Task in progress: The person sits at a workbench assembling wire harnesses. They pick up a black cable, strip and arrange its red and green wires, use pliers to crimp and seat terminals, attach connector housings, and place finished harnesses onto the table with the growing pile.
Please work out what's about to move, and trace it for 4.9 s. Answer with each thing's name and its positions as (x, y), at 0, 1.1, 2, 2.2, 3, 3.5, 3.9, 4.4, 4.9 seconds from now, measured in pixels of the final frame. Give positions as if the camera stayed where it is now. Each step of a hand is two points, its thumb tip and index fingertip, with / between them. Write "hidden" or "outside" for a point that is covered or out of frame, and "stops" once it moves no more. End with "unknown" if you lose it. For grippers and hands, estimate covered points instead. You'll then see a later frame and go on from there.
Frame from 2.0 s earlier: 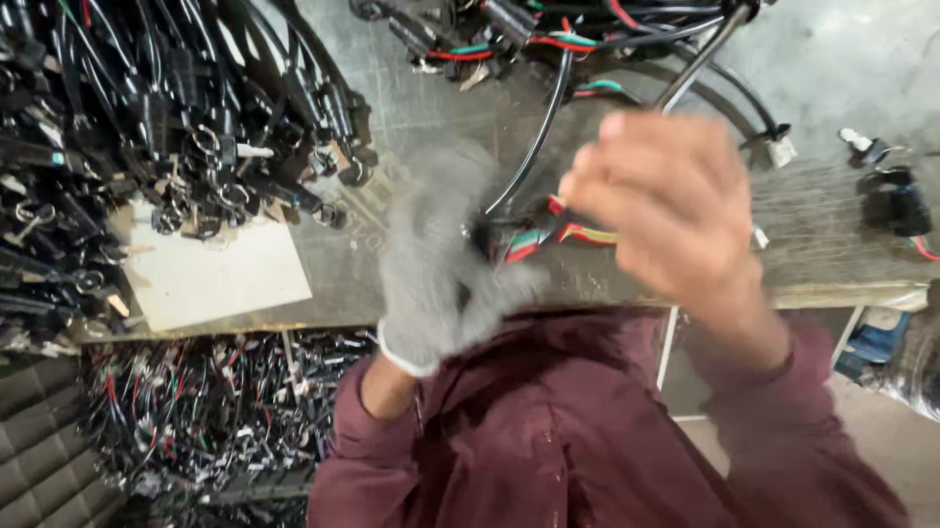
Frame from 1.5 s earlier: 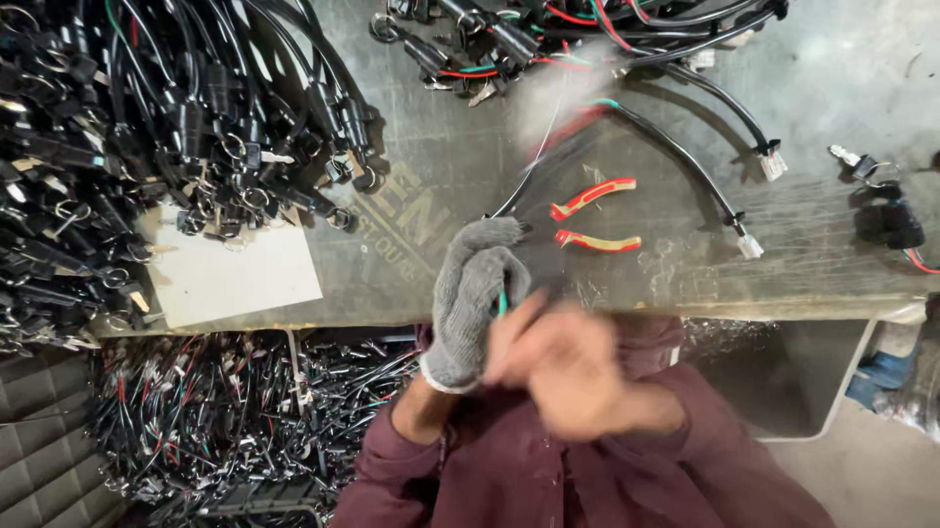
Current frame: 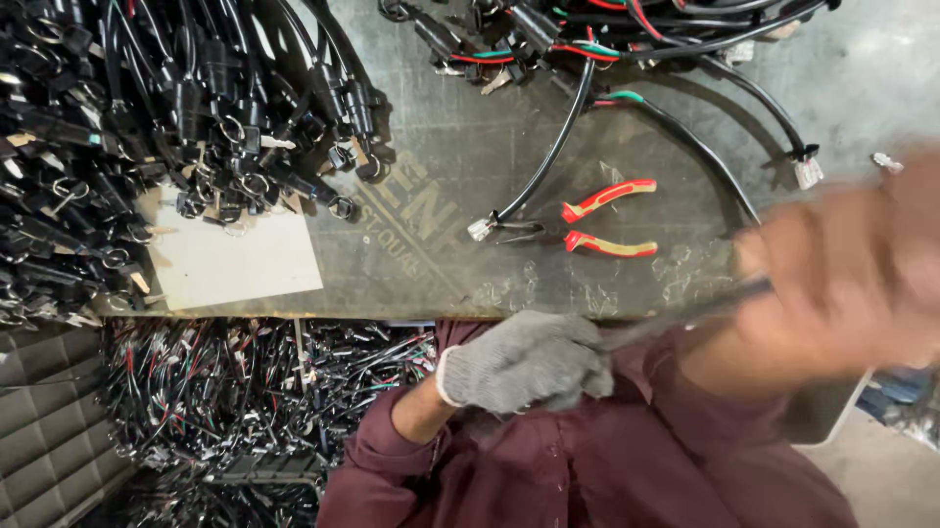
red and yellow pliers: (585, 226) (585, 226) (585, 226) (585, 226) (585, 226) (612, 220) (558, 245) (620, 247) (566, 258)
black key switch wire harness: (668, 320) (410, 240) (458, 157) (424, 205) (418, 174) (502, 148) (539, 171) (417, 170) (588, 191)
left hand: (575, 391)/(606, 373) (531, 282)/(494, 216) (529, 286)/(495, 218) (546, 296)/(537, 241) (513, 269)/(520, 229) (492, 273)/(500, 247) (482, 282)/(489, 231) (401, 277)/(404, 223) (494, 274)/(503, 236)
right hand: outside/(788, 233) (572, 287)/(543, 239) (547, 260)/(536, 250) (542, 279)/(521, 269) (529, 270)/(544, 224) (587, 250)/(615, 208) (577, 251)/(561, 211) (650, 245)/(647, 233) (558, 255)/(553, 225)

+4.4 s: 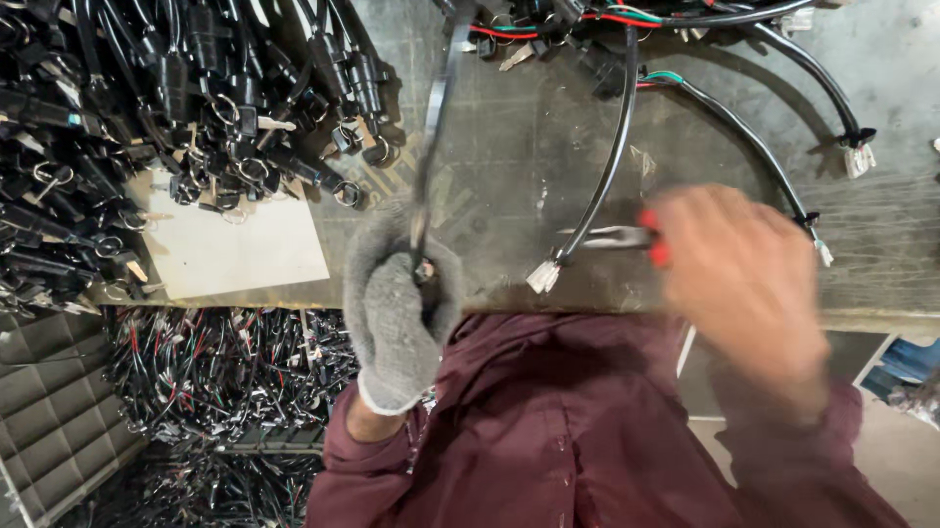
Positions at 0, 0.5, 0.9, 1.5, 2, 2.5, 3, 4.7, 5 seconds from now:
red and yellow pliers: (646, 238) (595, 255) (594, 254) (577, 263) (574, 283) (594, 275) (663, 177) (675, 180) (675, 180)
black key switch wire harness: (430, 154) (616, 178) (599, 182) (589, 168) (632, 177) (656, 197) hidden hidden hidden
black key switch wire harness: hidden hidden hidden hidden hidden hidden hidden (613, 392) (752, 412)
left hand: (413, 271)/(416, 212) (512, 267)/(520, 225) (542, 312)/(522, 214) (543, 295)/(507, 228) (524, 291)/(514, 236) (576, 340)/(573, 237) (304, 131)/(123, 62) (564, 340)/(542, 353) (660, 448)/(671, 416)
right hand: (677, 235)/(675, 222) (580, 246)/(578, 216) (564, 252)/(582, 224) (574, 271)/(585, 240) (549, 295)/(571, 256) (541, 273)/(571, 247) (626, 169)/(688, 108) (719, 475)/(646, 400) outside/(906, 491)

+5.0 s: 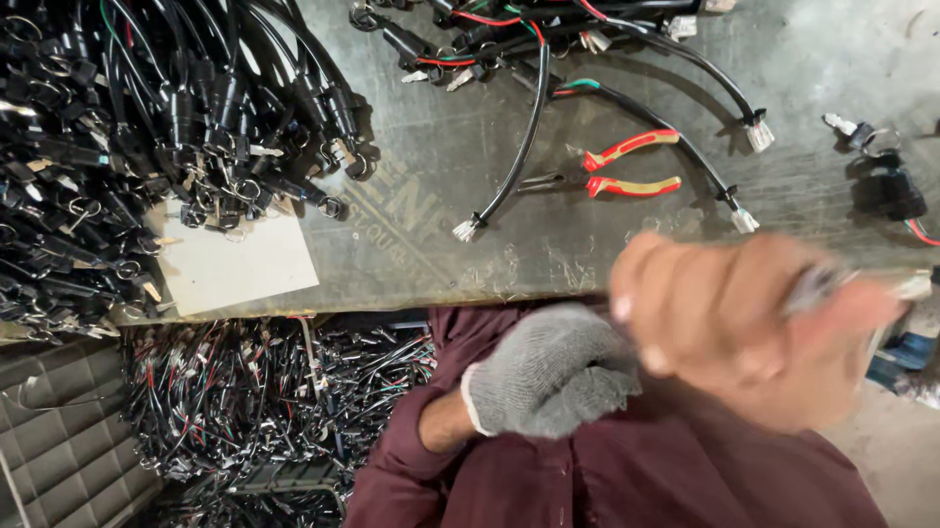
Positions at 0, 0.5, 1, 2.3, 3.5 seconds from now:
black key switch wire harness: (661, 345) (416, 240) (418, 277) (414, 238) (590, 141)
left hand: (606, 400)/(613, 371) (518, 276)/(515, 244) (536, 274)/(491, 218) (519, 286)/(533, 245) (531, 285)/(524, 210)
right hand: (828, 314)/(759, 375) (530, 288)/(515, 247) (563, 265)/(544, 227) (531, 278)/(510, 272) (573, 226)/(550, 197)

